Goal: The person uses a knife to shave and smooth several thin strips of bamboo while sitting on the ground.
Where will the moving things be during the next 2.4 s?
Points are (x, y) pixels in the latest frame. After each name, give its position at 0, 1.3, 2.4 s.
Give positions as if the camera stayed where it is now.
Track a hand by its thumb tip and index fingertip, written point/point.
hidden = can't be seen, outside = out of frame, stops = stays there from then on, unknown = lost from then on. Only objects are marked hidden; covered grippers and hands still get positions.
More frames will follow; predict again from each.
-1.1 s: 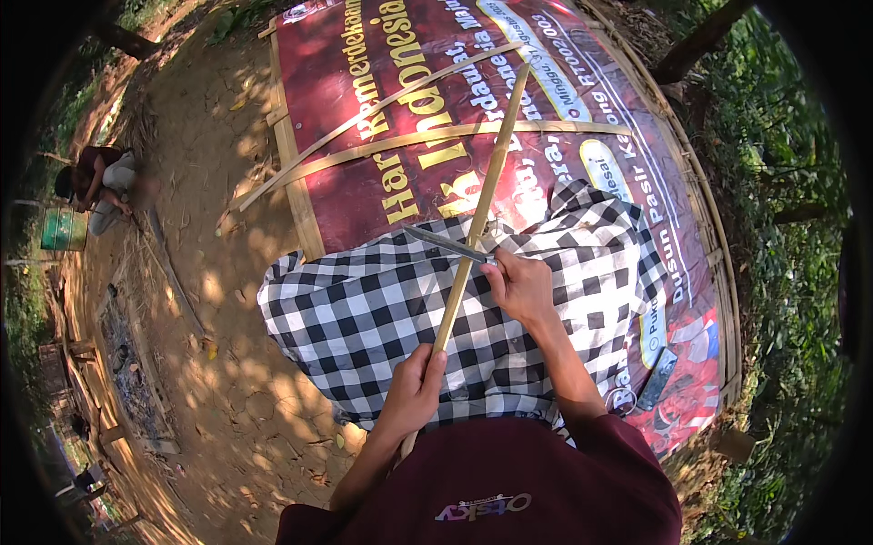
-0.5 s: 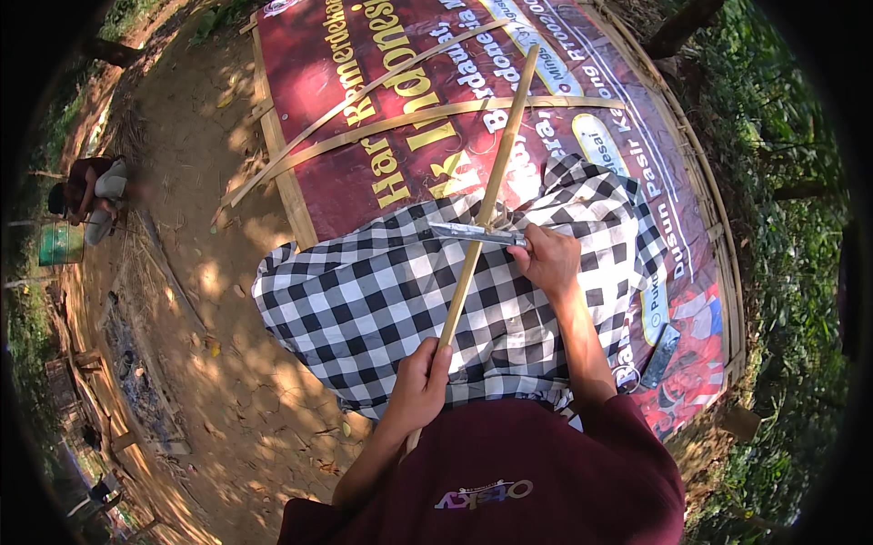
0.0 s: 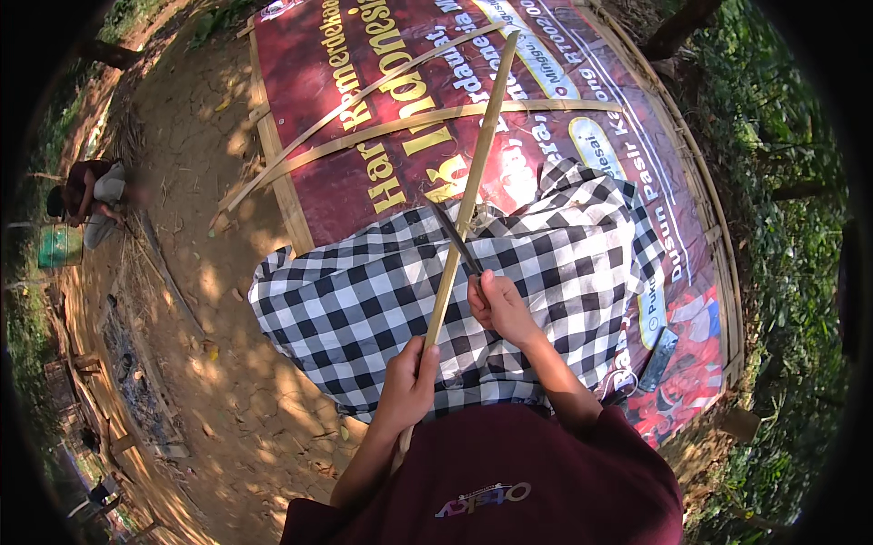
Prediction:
long bamboo strip: (457, 240) (415, 269) (442, 239)
knife with wooden handle: (461, 247) (396, 300) (455, 241)
left hand: (434, 348)/(436, 358) (405, 339)/(411, 356) (426, 358)/(418, 366)
right hand: (473, 277)/(486, 307) (420, 308)/(444, 303) (469, 257)/(471, 297)

